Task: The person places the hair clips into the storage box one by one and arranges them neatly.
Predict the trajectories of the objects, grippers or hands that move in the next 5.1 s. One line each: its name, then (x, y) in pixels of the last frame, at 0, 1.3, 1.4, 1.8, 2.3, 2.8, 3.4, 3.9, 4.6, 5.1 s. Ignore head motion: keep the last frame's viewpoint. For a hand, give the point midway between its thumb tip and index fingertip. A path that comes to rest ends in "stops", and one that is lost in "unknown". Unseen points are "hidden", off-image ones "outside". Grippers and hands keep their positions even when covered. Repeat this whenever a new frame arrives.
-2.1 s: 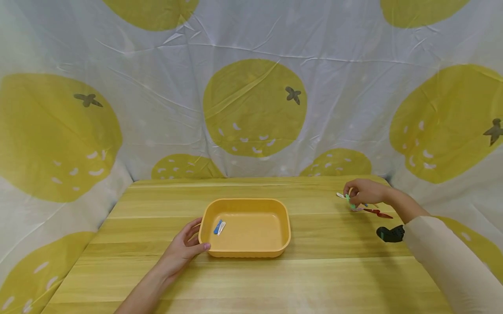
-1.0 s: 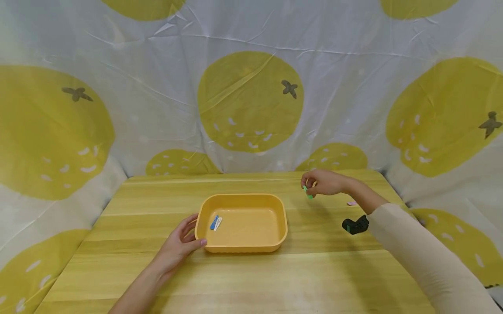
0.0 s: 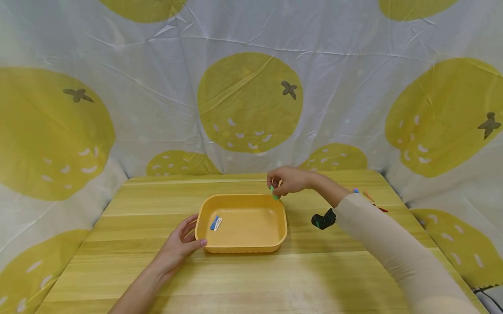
green hair clip: (273, 193) (230, 211) (229, 210) (226, 220) (224, 226) stops
right hand: (268, 192) (223, 211) (222, 211) (218, 219) (219, 225) (219, 224) (222, 222) (228, 215) (241, 207) (254, 201)

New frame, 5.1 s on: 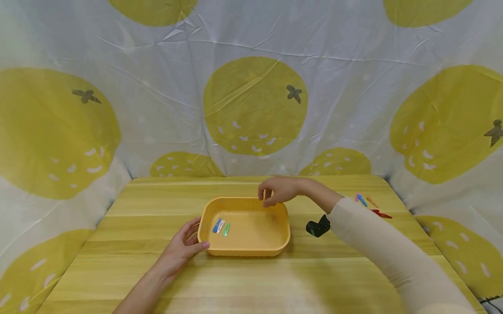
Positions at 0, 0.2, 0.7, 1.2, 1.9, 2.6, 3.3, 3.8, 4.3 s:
pink hair clip: (357, 209) (357, 209) (357, 209) (357, 209) (357, 209) (357, 209) (355, 209) (352, 206) (347, 198)
right hand: (257, 204) (263, 202) (280, 197) (299, 191) (330, 185) (348, 202) (347, 211) (345, 208) (343, 200)

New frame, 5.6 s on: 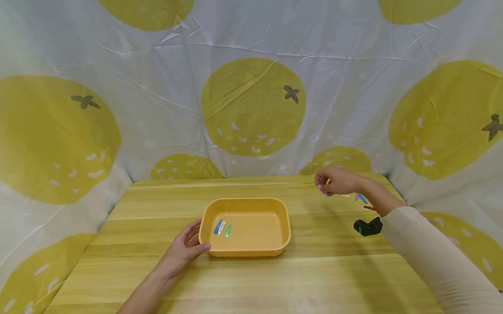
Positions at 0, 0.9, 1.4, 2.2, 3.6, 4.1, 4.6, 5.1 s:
pink hair clip: (324, 191) (301, 196) (287, 198) (261, 202) (234, 226) (234, 230) stops
right hand: (314, 190) (292, 194) (280, 195) (254, 200) (227, 224) (230, 228) stops

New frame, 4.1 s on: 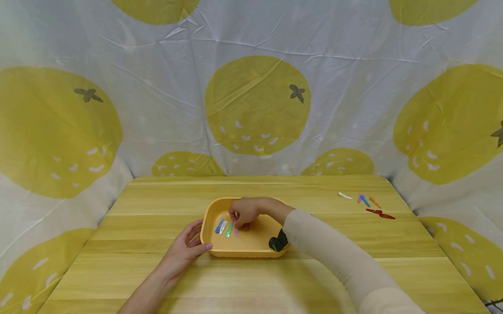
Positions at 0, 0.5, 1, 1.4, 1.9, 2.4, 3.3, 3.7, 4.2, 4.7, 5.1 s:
right hand: (231, 227) (232, 226) (232, 226) (235, 222) (238, 218) (246, 212) (262, 202) (269, 201) (278, 198) (285, 196) (292, 193)

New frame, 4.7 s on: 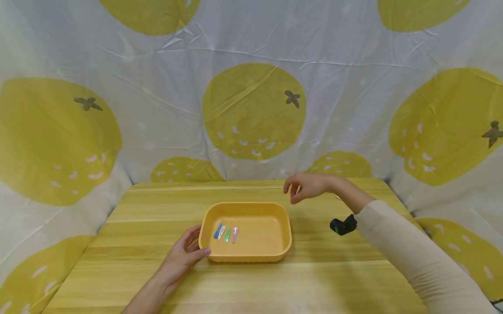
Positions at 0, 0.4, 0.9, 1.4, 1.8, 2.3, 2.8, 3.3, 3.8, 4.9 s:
right hand: (282, 199) (289, 197) (301, 193) (313, 193) (324, 193) (337, 194) (356, 200) (373, 209) (379, 218) (384, 217)

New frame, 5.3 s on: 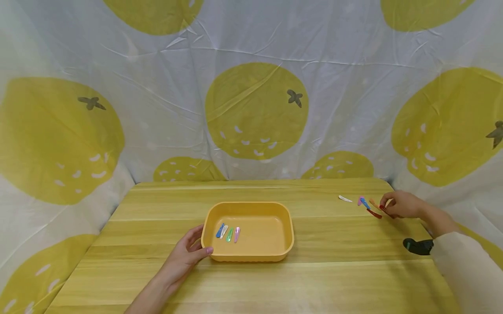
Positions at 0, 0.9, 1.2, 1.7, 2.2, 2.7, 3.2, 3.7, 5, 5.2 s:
dark red hair clip: (387, 212) (366, 203) (357, 200) (339, 197) (325, 197) (314, 198) (303, 197) (294, 196) (255, 214) (251, 220)
right hand: (379, 211) (357, 200) (348, 197) (331, 196) (317, 195) (307, 195) (297, 195) (287, 194) (250, 210) (246, 216)

